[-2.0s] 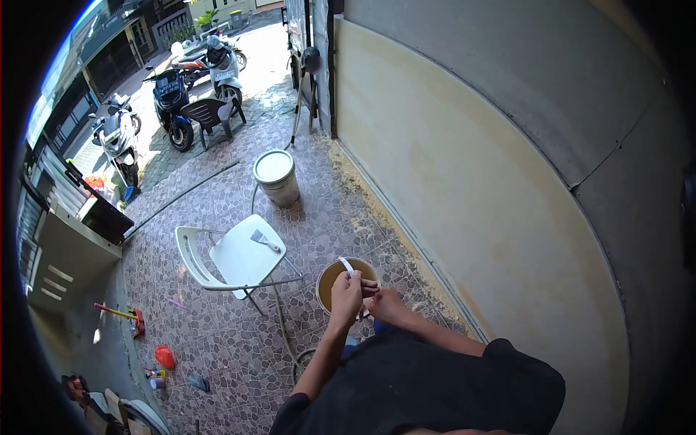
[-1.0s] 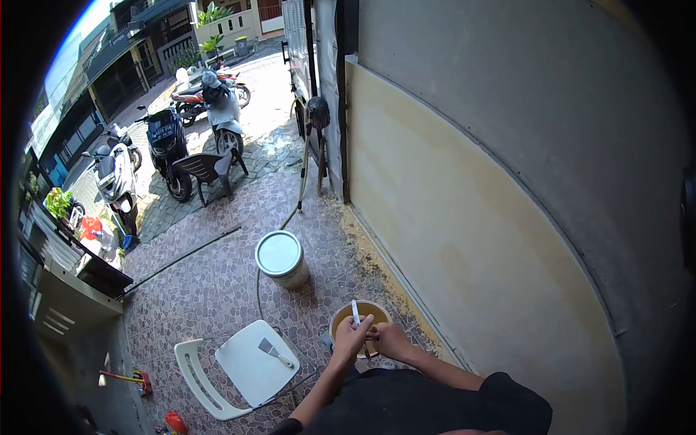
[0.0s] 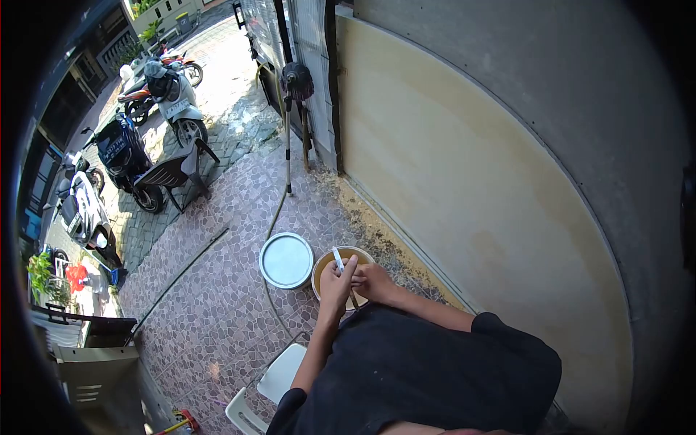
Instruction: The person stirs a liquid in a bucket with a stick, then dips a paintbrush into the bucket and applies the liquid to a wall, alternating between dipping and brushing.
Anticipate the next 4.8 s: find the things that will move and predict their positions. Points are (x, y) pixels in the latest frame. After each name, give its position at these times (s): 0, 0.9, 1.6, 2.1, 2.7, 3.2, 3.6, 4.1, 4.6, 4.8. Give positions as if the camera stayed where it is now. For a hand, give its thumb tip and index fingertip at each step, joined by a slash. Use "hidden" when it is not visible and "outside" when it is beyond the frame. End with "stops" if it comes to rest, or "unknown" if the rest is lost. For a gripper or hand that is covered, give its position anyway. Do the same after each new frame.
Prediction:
open white paint bucket with handle: (344, 276) (331, 178) (290, 129) (293, 112) (303, 94) (291, 95) (296, 97) (301, 102) (303, 105) (306, 108)
wooden paintbrush with red tip: (357, 283) (344, 200) (309, 153) (308, 116) hidden hidden hidden (312, 120) (315, 123) (320, 124)
left hand: (354, 257)/(351, 261) (337, 169)/(337, 176) (305, 118)/(306, 130) (293, 90)/(304, 104) (303, 76)/(311, 89) (303, 78)/(307, 93) (308, 83)/(309, 94) (312, 88)/(315, 101) (313, 91)/(314, 103) (315, 94)/(317, 107)
right hand: (355, 281)/(356, 280) (346, 199)/(347, 195) (306, 155)/(307, 156) (308, 117)/(311, 119) (311, 117)/(309, 118) (307, 114)/(306, 113) (304, 118)/(305, 119) (312, 119)/(312, 122) (316, 122)/(317, 125) (318, 124)/(319, 128)

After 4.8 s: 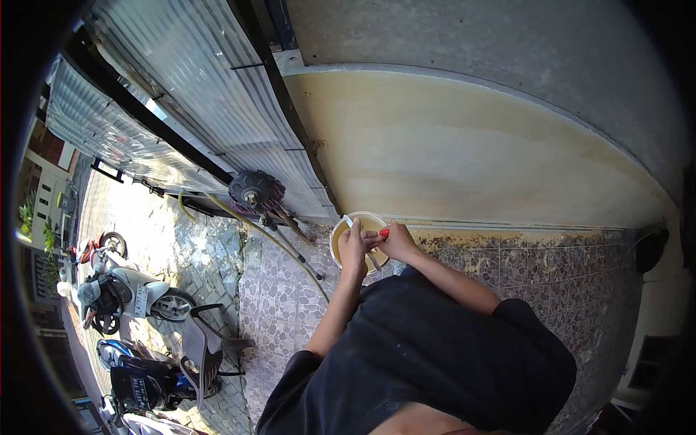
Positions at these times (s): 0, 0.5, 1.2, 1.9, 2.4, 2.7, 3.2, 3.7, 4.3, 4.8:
open white paint bucket with handle: (360, 243) (365, 243) (358, 244) (360, 249) (354, 252) (344, 257) (335, 257) (340, 235) (338, 242) (336, 244)
wooden paintbrush with red tip: (380, 240) (392, 235) (385, 243) (381, 250) (385, 248) (377, 261) (372, 253) (369, 226) (343, 146) (328, 141)
left hand: (355, 218)/(364, 227) (362, 219)/(369, 225) (354, 220)/(363, 227) (356, 225)/(365, 232) (351, 227)/(361, 235) (342, 230)/(354, 239) (330, 227)/(344, 236) (322, 214)/(339, 220) (321, 220)/(337, 227) (319, 225)/(337, 231)
right hand: (379, 242)/(382, 244) (389, 233)/(398, 239) (383, 245)/(389, 250) (385, 252)/(387, 249) (402, 248)/(399, 250) (393, 269)/(391, 268) (378, 263)/(380, 266) (378, 237)/(376, 233) (351, 157)/(352, 151) (337, 147)/(336, 143)

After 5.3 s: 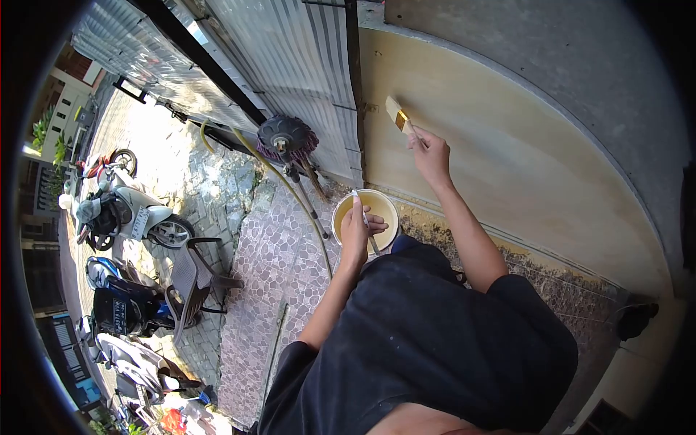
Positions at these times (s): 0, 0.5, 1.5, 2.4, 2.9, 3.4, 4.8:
wooden paintbrush with red tip: (403, 122) (398, 109) (433, 126) (433, 133) (424, 96) (388, 95) (410, 94)
right hand: (413, 136)/(412, 126) (409, 121)/(408, 112) (442, 142)/(443, 132) (443, 151)/(451, 134) (434, 113)/(439, 104) (397, 112)/(402, 117) (421, 113)/(425, 121)

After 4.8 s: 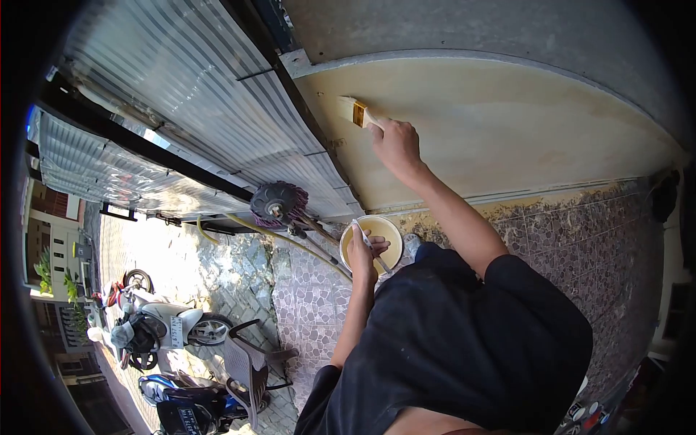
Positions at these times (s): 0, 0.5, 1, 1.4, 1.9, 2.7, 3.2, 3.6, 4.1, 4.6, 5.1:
open white paint bucket with handle: (371, 247) (364, 250) (361, 247) (360, 251) (365, 250) (377, 247) (374, 239) (377, 241) (390, 233) stops
wooden paintbrush with red tip: (362, 115) (370, 150) (446, 138) (421, 125) (426, 129) (408, 127) (470, 122) (428, 127) (472, 112) (517, 127) (393, 150)
left hand: (353, 225)/(368, 230) (345, 230)/(362, 235) (340, 230)/(357, 234) (337, 235)/(355, 239) (346, 230)/(361, 235) (359, 223)/(374, 230) (354, 222)/(369, 228) (359, 216)/(373, 224) (372, 213)/(385, 220) (381, 208)/(393, 217) (377, 209)/(388, 219)
right hand: (379, 127)/(386, 132) (383, 156)/(391, 160) (451, 147)/(453, 143) (405, 141)/(413, 131) (432, 142)/(431, 131) (415, 144)/(411, 133) (460, 137)/(462, 131) (434, 145)/(432, 136) (460, 128)/(462, 120) (516, 139)/(517, 133) (408, 165)/(405, 152)

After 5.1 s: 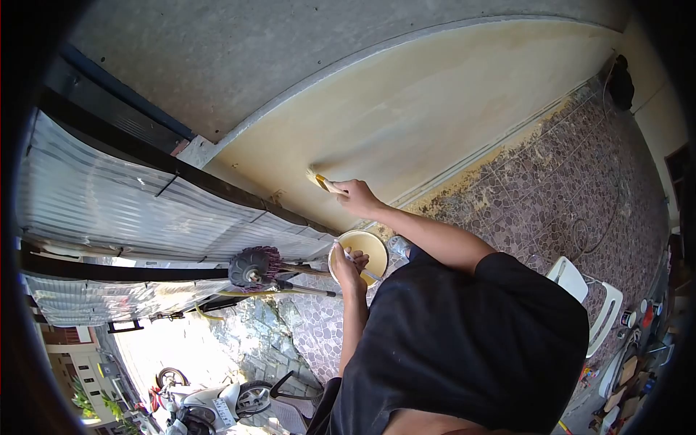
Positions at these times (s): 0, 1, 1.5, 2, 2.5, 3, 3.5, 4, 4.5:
open white paint bucket with handle: (358, 260) (363, 289) (407, 256) (453, 215) (463, 217) (429, 264) (421, 274) (425, 275) (429, 279)
wooden paintbrush with red tip: (324, 183) (350, 157) (464, 178) (488, 179) (501, 184) (478, 239) (422, 262) (423, 258) (435, 271)
left hand: (333, 244)/(348, 247) (345, 270)/(355, 276) (390, 237)/(397, 245) (432, 201)/(439, 210) (443, 197)/(455, 205) (417, 228)/(433, 240) (402, 244)/(422, 252) (412, 247)/(428, 252) (418, 257)/(431, 261)
right hand: (343, 190)/(337, 179) (361, 172)/(356, 163) (469, 186)/(468, 189) (496, 184)/(496, 187) (508, 193)/(506, 193) (501, 240)/(498, 234) (413, 255)/(408, 261) (413, 253)/(412, 255) (447, 273)/(446, 271)

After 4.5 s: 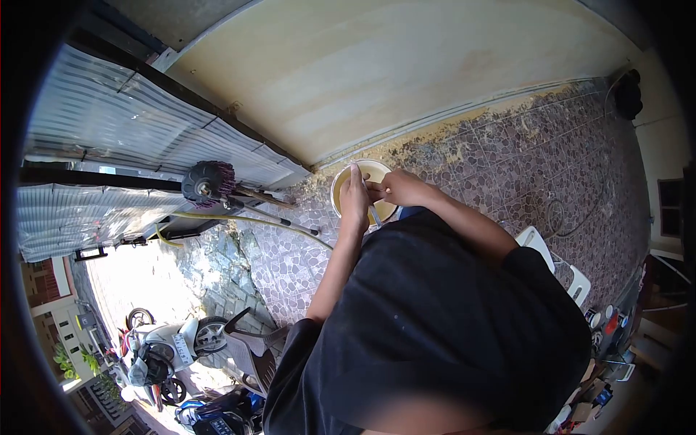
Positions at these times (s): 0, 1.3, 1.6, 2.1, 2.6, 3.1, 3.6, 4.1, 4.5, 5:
open white paint bucket with handle: (364, 192) (365, 196) (361, 199) (349, 207) (330, 219) (327, 212) (337, 160) (362, 127) (352, 134) (344, 131)
wooden paintbrush with red tip: (376, 191) (378, 200) (376, 209) (369, 205) (354, 215) (360, 200) (396, 109) (419, 28) (455, 29) (430, 34)
left hand: (352, 164)/(370, 175) (354, 172)/(367, 179) (350, 174)/(364, 182) (335, 183)/(352, 188) (317, 194)/(335, 199) (308, 191)/(329, 193) (315, 144)/(335, 148) (333, 116)/(348, 121) (326, 120)/(342, 127) (318, 119)/(334, 126)
right hand: (389, 195)/(389, 194) (387, 203)/(391, 202) (385, 207)/(386, 204) (373, 209)/(374, 204) (359, 220)/(362, 214) (380, 203)/(375, 210) (408, 118)/(400, 118) (412, 38)/(413, 33) (448, 38)/(444, 37) (428, 45)/(424, 43)

